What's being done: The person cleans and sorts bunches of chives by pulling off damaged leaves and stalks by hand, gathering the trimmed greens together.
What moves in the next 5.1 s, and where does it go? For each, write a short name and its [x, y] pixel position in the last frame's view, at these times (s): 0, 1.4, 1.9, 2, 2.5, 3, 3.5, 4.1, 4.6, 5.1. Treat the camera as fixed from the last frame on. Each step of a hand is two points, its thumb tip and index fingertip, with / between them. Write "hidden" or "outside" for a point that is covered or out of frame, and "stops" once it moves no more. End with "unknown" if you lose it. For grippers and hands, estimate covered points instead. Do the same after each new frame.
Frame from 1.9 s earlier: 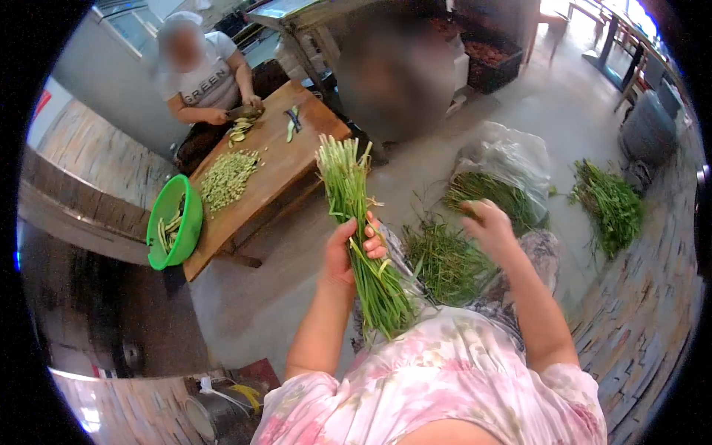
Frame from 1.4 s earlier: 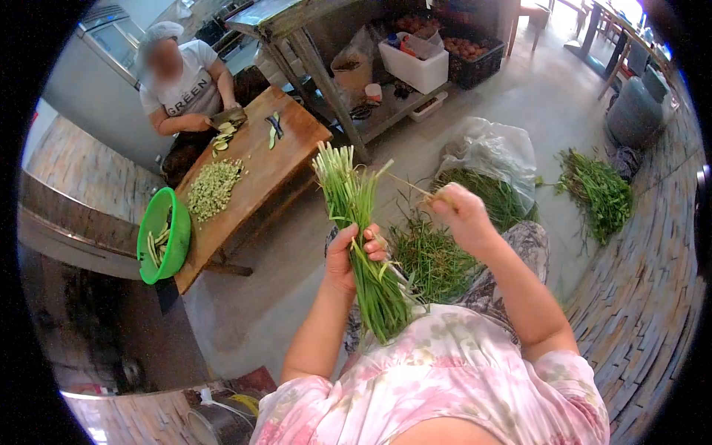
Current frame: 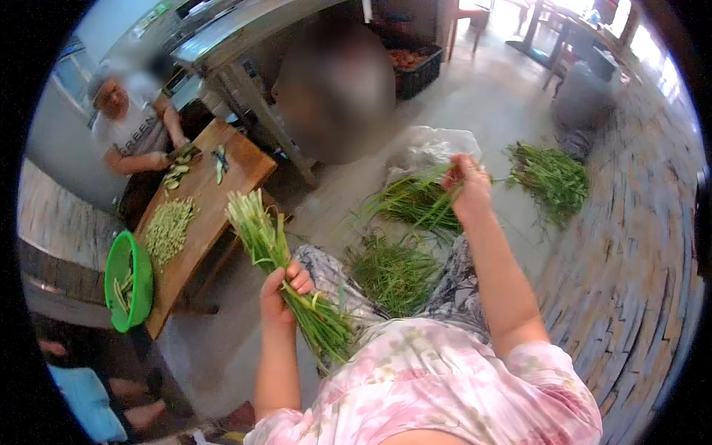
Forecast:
large bunch of chives: [285, 274] [312, 262] [324, 258] [336, 247] [397, 232] [402, 233] [386, 240] [335, 243] [396, 245] [380, 242]
few loose chive stalks: [417, 200] [407, 208] [451, 197] [450, 208] [440, 238] [429, 247] [455, 273] [566, 248] hidden hidden
left hand: [281, 272]/[291, 258] [331, 265]/[326, 259] [343, 262]/[337, 251] [356, 251]/[351, 239] [422, 246]/[420, 230] [424, 244]/[420, 224] [408, 251]/[401, 237] [361, 253]/[355, 240] [417, 259]/[411, 247] [394, 252]/[391, 242]
right hand: [462, 156]/[455, 158] [460, 165]/[451, 171] [485, 169]/[477, 174] [480, 173]/[475, 182] [454, 198]/[451, 211] [433, 220]/[427, 232] [470, 219]/[462, 222] [586, 213]/[578, 214] [480, 223]/[476, 219] [414, 193]/[411, 195]

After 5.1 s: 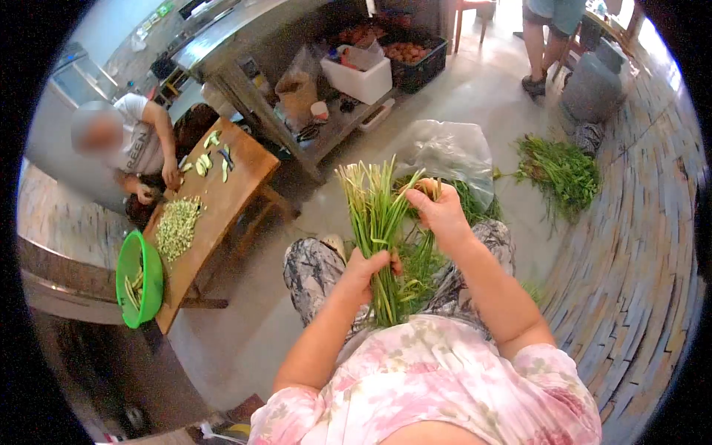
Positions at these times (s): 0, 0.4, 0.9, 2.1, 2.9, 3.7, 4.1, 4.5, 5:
large bunch of chives: [377, 243] [346, 244] [314, 236] [340, 225] [243, 252] [355, 209] [295, 222] [302, 237] [328, 218]
small handful of chives: hidden hidden hidden [346, 205] [446, 171] [397, 173] [421, 166] [428, 161] [406, 169]
left hand: [390, 253]/[388, 243] [356, 247]/[357, 246] [324, 238]/[327, 238] [338, 217]/[350, 218] [236, 240]/[237, 250] [369, 197]/[368, 191] [298, 204]/[298, 201] [318, 230]/[312, 224] [343, 211]/[343, 205]
right hand: [409, 194]/[407, 196] [381, 185]/[387, 192] [412, 207]/[406, 191] [356, 187]/[352, 189] [511, 126]/[503, 125] [428, 147]/[423, 145] [473, 128]/[471, 127] [485, 130]/[481, 127] [456, 126]/[456, 132]

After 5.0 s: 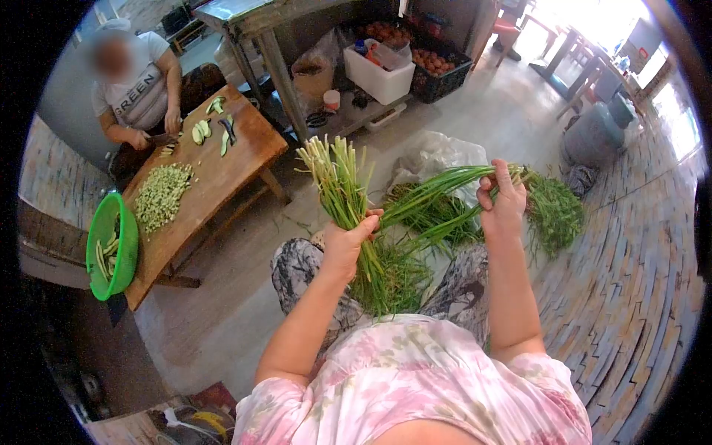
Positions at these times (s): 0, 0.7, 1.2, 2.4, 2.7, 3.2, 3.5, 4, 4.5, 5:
large bunch of chives: [355, 222] [375, 218] [394, 210] [375, 221] [362, 220] [342, 216] [307, 210] [384, 217] [356, 221] [401, 220]
small handful of chives: [443, 189] [441, 200] [437, 206] [445, 211] [440, 220] [432, 211] [435, 219] [430, 231] [429, 225] [435, 237]
left hand: [373, 218]/[372, 212] [399, 220]/[399, 212] [421, 217]/[417, 202] [399, 222]/[393, 207] [388, 221]/[378, 204] [369, 220]/[360, 203] [335, 200]/[326, 188] [409, 224]/[407, 214] [386, 236]/[385, 224] [420, 239]/[414, 222]
right hand: [501, 161]/[498, 165] [479, 166]/[479, 179] [454, 178]/[453, 187] [474, 184]/[470, 191] [467, 191]/[462, 199] [457, 193]/[453, 195] [462, 190]/[459, 195] [450, 197]/[444, 204] [457, 198]/[450, 202] [431, 214]/[429, 212]

